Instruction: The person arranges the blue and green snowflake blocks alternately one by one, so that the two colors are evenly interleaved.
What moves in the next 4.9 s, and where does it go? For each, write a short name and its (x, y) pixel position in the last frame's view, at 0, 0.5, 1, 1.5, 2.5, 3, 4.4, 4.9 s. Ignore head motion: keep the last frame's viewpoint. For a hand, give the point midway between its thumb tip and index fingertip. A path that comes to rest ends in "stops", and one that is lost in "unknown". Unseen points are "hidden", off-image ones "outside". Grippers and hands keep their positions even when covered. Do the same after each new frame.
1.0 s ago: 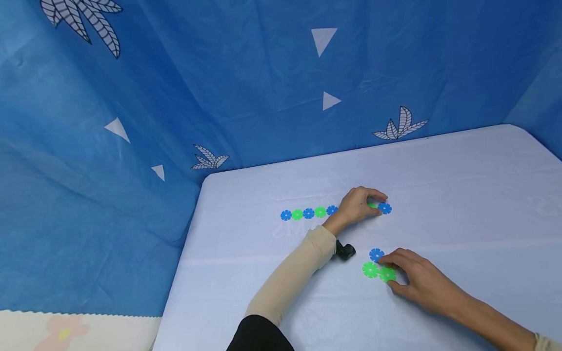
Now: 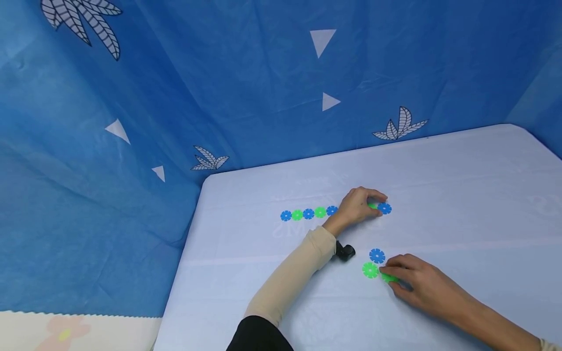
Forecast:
green snowflake block: (389, 277) (392, 279) (394, 266) (396, 253) (401, 223) (401, 214) (399, 208) (399, 207)
right hand: (385, 281) (390, 284) (392, 271) (395, 257) (401, 225) (402, 216) (399, 209) (399, 209)

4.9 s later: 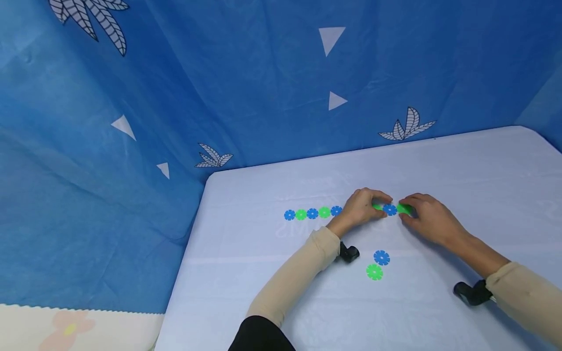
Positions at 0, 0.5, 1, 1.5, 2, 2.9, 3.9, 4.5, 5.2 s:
blue snowflake block: (382, 257) (382, 257) (382, 257) (382, 257) (382, 257) (383, 262) (393, 256) (401, 246) (414, 232)
right hand: (405, 210) (405, 211) (406, 209) (398, 231) (385, 260) (382, 265) (393, 260) (400, 251) (412, 236)

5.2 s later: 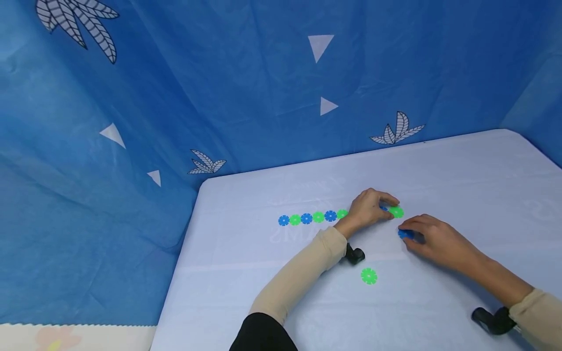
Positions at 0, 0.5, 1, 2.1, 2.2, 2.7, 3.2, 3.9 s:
blue snowflake block: (407, 234) (411, 222) (412, 217) (411, 211) stops
right hand: (405, 238) (411, 225) (413, 219) (411, 213) (411, 213) (411, 213) (407, 221) (372, 282)

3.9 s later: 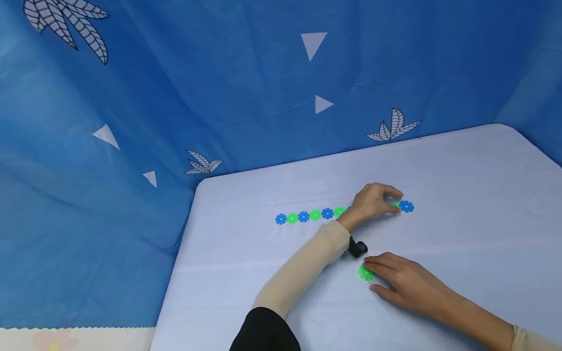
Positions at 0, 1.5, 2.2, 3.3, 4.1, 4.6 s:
green snowflake block: (366, 272) (366, 281) (376, 280) (416, 231) (425, 208) (423, 206)
right hand: (369, 279) (366, 285) (374, 284) (415, 234) (423, 210) (422, 208)

